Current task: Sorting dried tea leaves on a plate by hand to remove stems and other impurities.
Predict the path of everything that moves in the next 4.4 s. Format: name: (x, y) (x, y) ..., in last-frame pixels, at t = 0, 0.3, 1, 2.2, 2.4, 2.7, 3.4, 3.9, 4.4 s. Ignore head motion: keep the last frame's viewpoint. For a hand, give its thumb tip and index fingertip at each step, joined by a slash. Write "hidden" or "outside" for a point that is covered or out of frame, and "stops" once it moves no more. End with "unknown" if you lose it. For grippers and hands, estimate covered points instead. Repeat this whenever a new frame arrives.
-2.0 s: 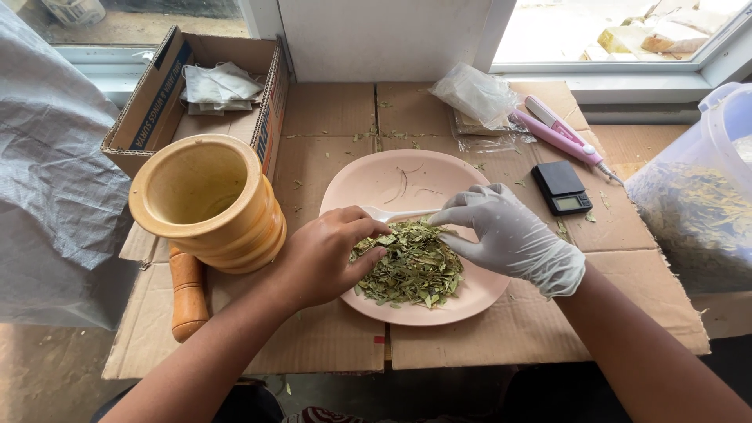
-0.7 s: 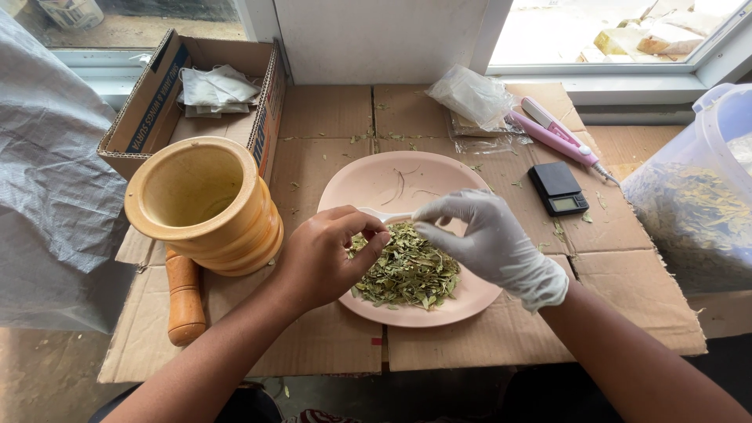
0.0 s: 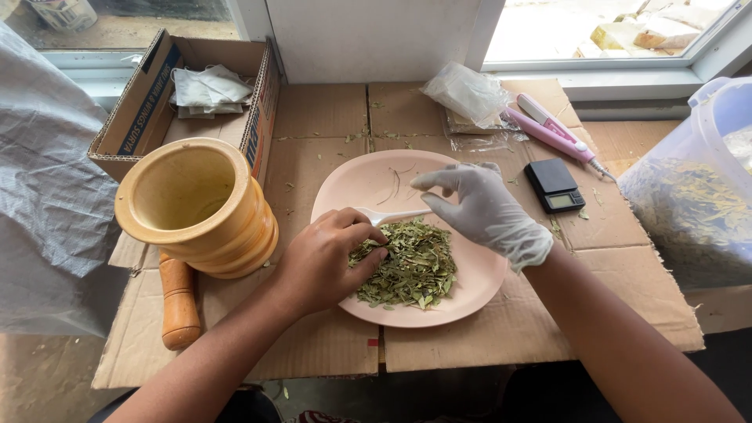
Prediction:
small green leaf with stalk: hidden hidden hidden (376, 190) (376, 190) (376, 190) (376, 190) (371, 179) (382, 172)
right hand: (426, 193)/(410, 182) (447, 225)/(425, 220) (437, 228)/(434, 226) (408, 216)/(404, 216) (412, 185)/(413, 180) (419, 197)/(378, 196) (445, 197)/(410, 195) (373, 186)/(378, 176) (387, 176)/(385, 185)

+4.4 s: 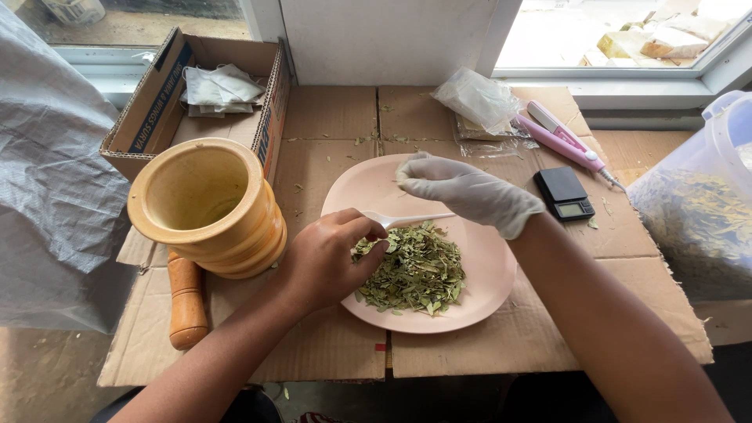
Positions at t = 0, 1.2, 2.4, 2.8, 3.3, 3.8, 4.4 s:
small green leaf with stalk: (399, 180) (393, 237) hidden hidden hidden hidden hidden
left hand: (383, 244)/(381, 237) (392, 225)/(398, 245) (388, 254)/(394, 249) (394, 290)/(396, 264) (409, 273)/(407, 257) (402, 248)/(403, 243) (401, 250)/(401, 226)
right hand: (398, 181)/(395, 191) (415, 241)/(409, 244) (424, 236)/(417, 230) (439, 286)/(437, 277) (435, 262)/(435, 260) (431, 245)/(431, 242) (432, 237)/(428, 235)

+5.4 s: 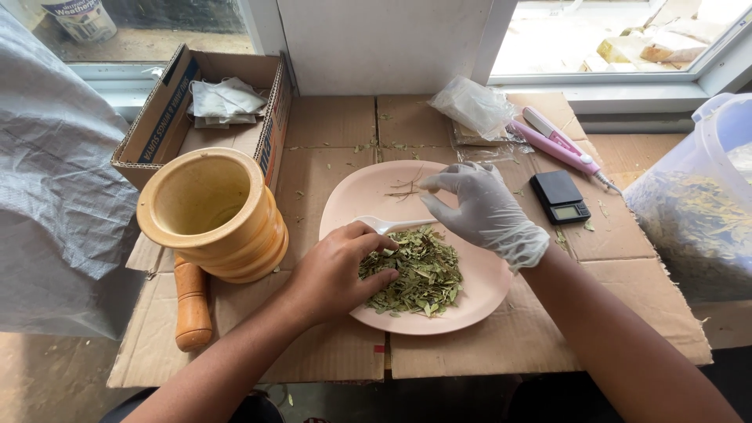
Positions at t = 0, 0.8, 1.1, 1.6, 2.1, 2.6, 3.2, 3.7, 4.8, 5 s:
thin tea stem: hidden hidden hidden hidden hidden (419, 248) (400, 244) (414, 228) (405, 245) (404, 244)
left hand: (391, 272)/(394, 246) (396, 296)/(399, 285) (406, 301)/(408, 290) (410, 302)/(404, 297) (394, 267)/(397, 261) (385, 256)/(387, 229) (394, 239)/(380, 214) (398, 258)/(391, 218) (391, 246)/(399, 247) (392, 249)/(398, 245)
right hand: (424, 198)/(419, 192) (452, 296)/(448, 287) (450, 280)/(446, 277) (440, 267)/(436, 264) (434, 266)/(432, 262) (422, 257)/(416, 248) (396, 252)/(400, 243) (414, 240)/(414, 229) (406, 251)/(401, 238) (410, 252)/(402, 239)

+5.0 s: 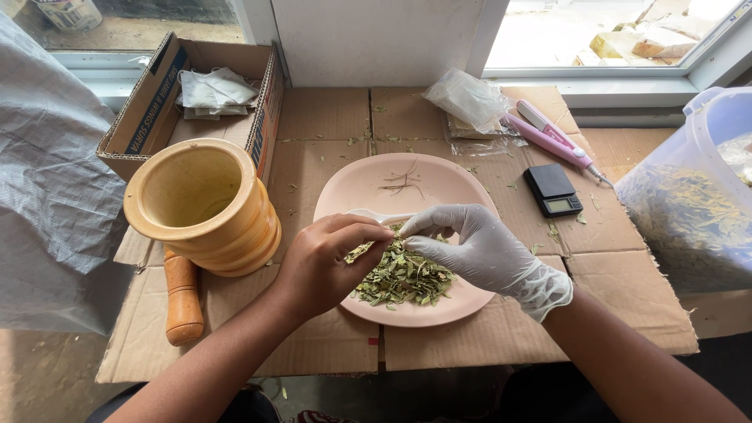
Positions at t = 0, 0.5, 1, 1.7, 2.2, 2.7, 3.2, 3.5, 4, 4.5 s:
thin tea stem: (397, 236) (397, 220) (400, 180) hidden hidden hidden hidden hidden hidden hidden
left hand: (385, 241)/(391, 238) (386, 239)/(392, 215) (381, 238)/(382, 218) (383, 282)/(384, 269) (385, 277)/(386, 274) (380, 255)/(385, 246) (382, 255)/(390, 239) (382, 255)/(392, 238) (386, 255)/(391, 223) (390, 252)/(392, 225)
right hand: (403, 244)/(395, 232) (401, 229)/(393, 219) (410, 183)/(400, 175) (410, 243)/(392, 242) (418, 271)/(417, 273) (421, 271)/(424, 268) (417, 261)/(398, 249) (418, 263)/(398, 240) (416, 238)/(405, 227) (412, 241)/(398, 231)

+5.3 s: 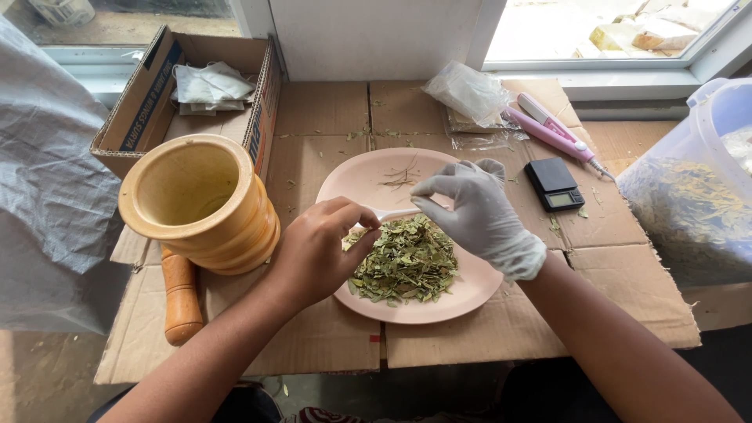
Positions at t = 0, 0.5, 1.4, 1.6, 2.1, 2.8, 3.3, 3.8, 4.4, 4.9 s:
left hand: (378, 234)/(375, 227) (376, 253)/(379, 241) (376, 253)/(382, 238) (383, 252)/(391, 231) (393, 247)/(405, 240) (389, 240)/(391, 219) (384, 234)/(388, 228) (382, 241)/(380, 228) (381, 253)/(382, 233) (382, 249)/(387, 227)
right hand: (419, 203)/(414, 194) (416, 179)/(414, 163) (435, 231)/(422, 226) (427, 232)/(416, 224) (407, 260)/(407, 247) (407, 236)/(402, 228) (408, 231)/(402, 227) (413, 176)/(408, 158) (441, 223)/(416, 218) (424, 228)/(414, 223)

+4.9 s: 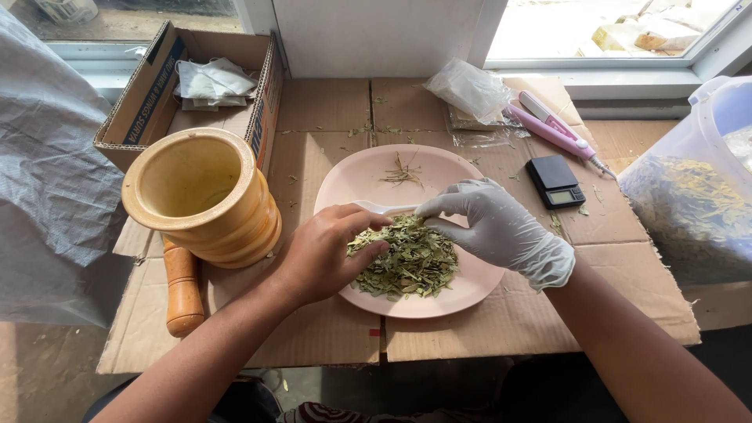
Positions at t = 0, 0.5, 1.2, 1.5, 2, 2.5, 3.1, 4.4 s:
dark brown dried leaf: hidden hidden (400, 229) (402, 214) (398, 164) stops
left hand: (383, 244)/(388, 222) (391, 241)/(397, 219) (396, 235)/(401, 217) (394, 231)/(401, 210) (389, 231)/(395, 213) (379, 295)/(372, 253) (382, 277)/(378, 265) (386, 247)/(386, 242)
right hand: (425, 223)/(415, 219) (412, 222)/(407, 211) (407, 240)/(400, 227) (405, 221)/(400, 207) (413, 175)/(399, 150) (416, 220)/(401, 208) (417, 281)/(413, 272) (418, 244)/(404, 229)

